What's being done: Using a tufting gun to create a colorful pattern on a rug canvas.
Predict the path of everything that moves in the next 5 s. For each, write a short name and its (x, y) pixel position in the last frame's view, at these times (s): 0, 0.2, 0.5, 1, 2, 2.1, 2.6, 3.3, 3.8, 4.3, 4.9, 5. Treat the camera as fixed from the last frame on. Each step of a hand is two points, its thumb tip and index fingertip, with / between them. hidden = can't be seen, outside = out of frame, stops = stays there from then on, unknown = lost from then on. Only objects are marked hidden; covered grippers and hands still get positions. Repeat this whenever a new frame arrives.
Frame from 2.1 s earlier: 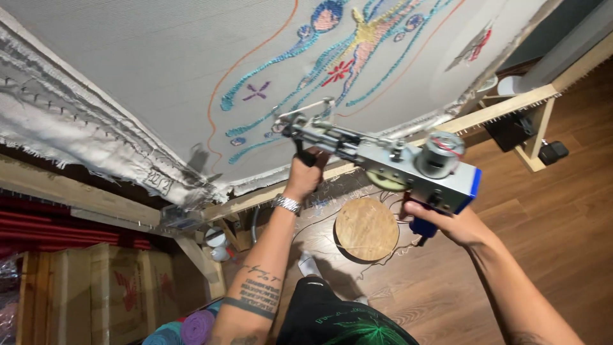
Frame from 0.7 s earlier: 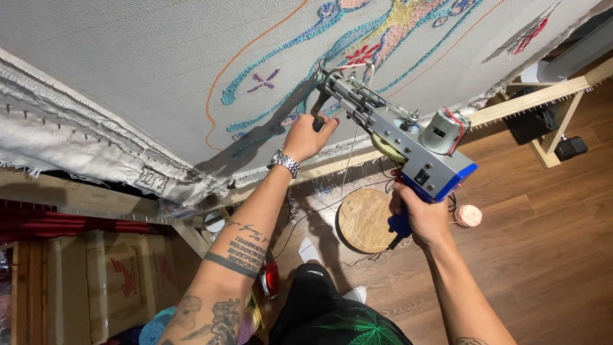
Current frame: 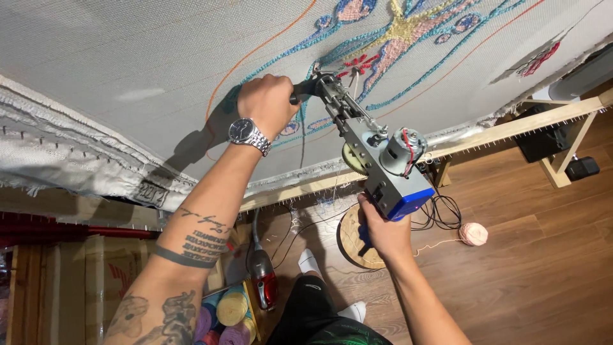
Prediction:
silver and blue tufting gun: (375, 158) (373, 158) (370, 160) (365, 163) (367, 162) (366, 163) (366, 162) (385, 170) (419, 179) (448, 177) stops
left hand: (293, 103)/(284, 95) (291, 101)/(281, 95) (288, 100)/(279, 95) (287, 99)/(276, 98) (290, 101)/(276, 99) (292, 101)/(275, 101) (294, 100)/(274, 101) (316, 126)/(300, 133) (366, 157)/(367, 160) (380, 159)/(385, 160) (379, 167)/(386, 164) (377, 167)/(385, 165)
right hand: (362, 199)/(362, 213) (360, 200)/(357, 215) (358, 200)/(353, 202) (349, 203)/(344, 198) (355, 204)/(357, 210) (352, 207)/(356, 204) (352, 205)/(354, 194) (373, 220)/(377, 214) (418, 239)/(425, 223) (444, 234)/(447, 219) (449, 235)/(444, 220) (451, 235)/(442, 219)

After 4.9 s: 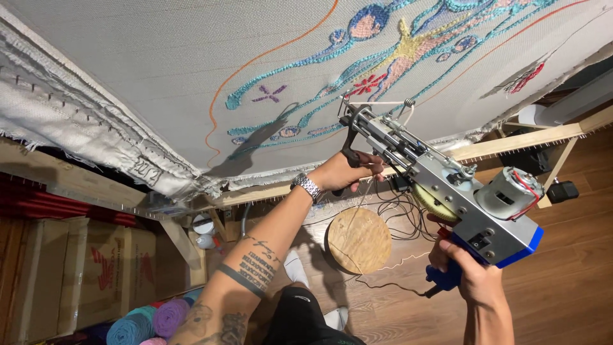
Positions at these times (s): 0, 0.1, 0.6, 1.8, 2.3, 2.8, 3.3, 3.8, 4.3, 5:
silver and blue tufting gun: (445, 190) (446, 188) (450, 186) (422, 182) (418, 175) (364, 164) (373, 161) (374, 160) (373, 161) (381, 159)
left hand: (378, 172)/(385, 168) (376, 171)/(384, 169) (378, 169)/(388, 168) (360, 173)/(363, 169) (359, 162)/(361, 161) (313, 120)/(297, 123) (296, 104)/(283, 107) (301, 100)/(286, 102) stops
right hand: (444, 245)/(439, 229) (445, 245)/(437, 228) (449, 245)/(450, 227) (417, 239)/(410, 220) (411, 228)/(408, 209) (355, 211)/(364, 201) (356, 211)/(356, 193) (357, 210)/(359, 192) (355, 210)/(359, 193) (363, 211)/(366, 196)

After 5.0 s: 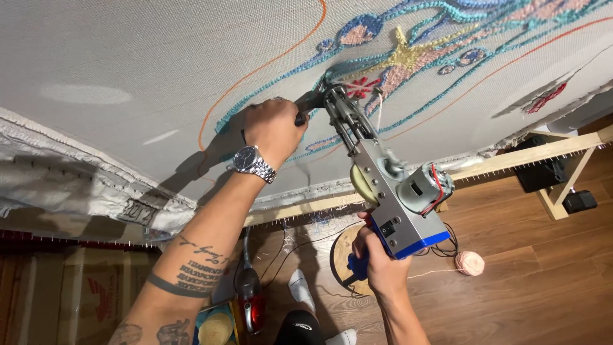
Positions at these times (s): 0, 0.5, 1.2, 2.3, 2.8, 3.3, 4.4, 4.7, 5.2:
silver and blue tufting gun: (383, 177) (408, 183) (453, 196) (437, 198) (422, 192) (418, 188) (367, 185) stops
left hand: (302, 116)/(287, 119) (348, 155)/(346, 145) (388, 167)/(391, 170) (374, 181)/(375, 177) (368, 179)/(368, 174) (369, 173)/(365, 168) (292, 115)/(278, 118) (296, 114)/(278, 120) (297, 114)/(278, 119)
right hand: (366, 233)/(369, 216) (401, 246)/(403, 233) (446, 264)/(448, 238) (431, 262)/(428, 240) (420, 255)/(415, 236) (412, 248)/(407, 225) (347, 241)/(349, 222) stops

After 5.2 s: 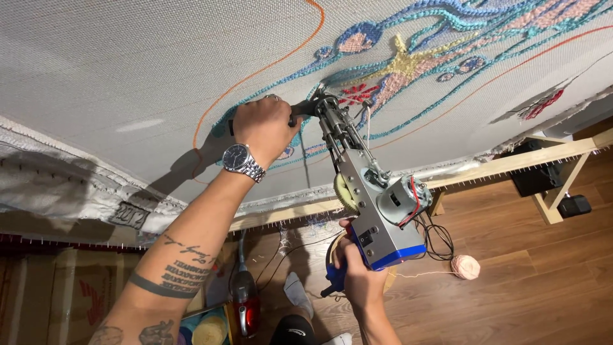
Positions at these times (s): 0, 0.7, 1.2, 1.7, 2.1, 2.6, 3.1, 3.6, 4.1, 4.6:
silver and blue tufting gun: (367, 189) (373, 187) (384, 188) (426, 200) (450, 205) (479, 211) (492, 227) (511, 239) (503, 230) (502, 228)
left hand: (297, 117)/(277, 122) (300, 117)/(281, 122) (307, 123)/(288, 130) (370, 166)/(363, 160) (388, 169)/(387, 172) (395, 179)/(398, 160) (305, 129)/(300, 120) (315, 120)/(314, 116) (315, 134)/(316, 131) (332, 144)/(322, 145)
right hand: (346, 244)/(346, 224) (356, 243)/(359, 222) (365, 248)/(370, 235) (425, 269)/(425, 253) (446, 273)/(449, 252) (467, 286)/(473, 263) (480, 299)/(488, 266) (498, 310)/(495, 276) (492, 304)/(496, 278) (491, 304)/(495, 270)

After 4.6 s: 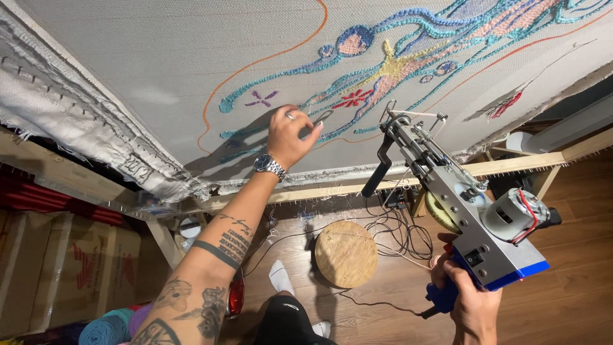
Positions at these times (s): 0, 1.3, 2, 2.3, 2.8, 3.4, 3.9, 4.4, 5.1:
silver and blue tufting gun: (462, 201) (462, 204) (458, 205) (460, 208) (456, 212) (477, 222) (501, 236) (494, 228) (423, 196)
left hand: (318, 125)/(310, 126) (314, 106)/(313, 102) (311, 106)/(307, 103) (308, 98)/(305, 101) (309, 99)/(306, 99) (387, 206)/(390, 174) (415, 204)/(418, 214) (393, 223)/(396, 228) (365, 171)/(364, 168)
right hand: (448, 268)/(454, 238) (448, 269)/(451, 246) (445, 270)/(447, 241) (446, 275)/(449, 243) (449, 279)/(457, 247) (488, 296)/(478, 263) (526, 320)/(512, 267) (511, 308)/(498, 269) (425, 262)/(425, 239)

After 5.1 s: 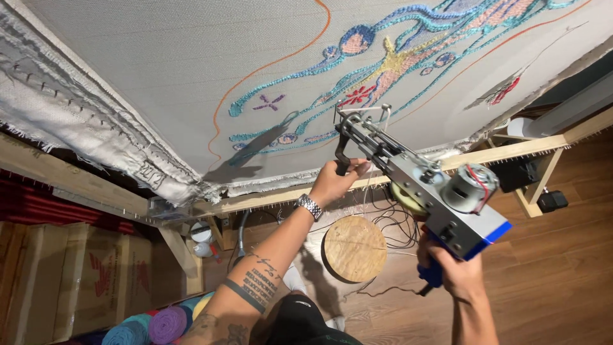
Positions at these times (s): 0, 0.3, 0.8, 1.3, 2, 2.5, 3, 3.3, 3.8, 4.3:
silver and blue tufting gun: (425, 187) (411, 180) (402, 174) (406, 182) (401, 173) (385, 162) (362, 154) (356, 160) (359, 157) (361, 157)
left hand: (367, 167)/(366, 164) (355, 161)/(350, 164) (350, 156)/(345, 165) (350, 162)/(346, 169) (346, 156)/(341, 163) (327, 145)/(322, 155) (291, 104)/(283, 108) (288, 105)/(281, 108) (303, 100)/(282, 102) (299, 101)/(279, 101)
right hand: (431, 251)/(429, 228) (411, 237)/(408, 215) (404, 228)/(399, 205) (406, 240)/(402, 216) (398, 225)/(394, 216) (377, 212)/(375, 214) (349, 196)/(349, 208) (343, 199)/(340, 216) (345, 203)/(346, 200) (346, 203)/(348, 198)

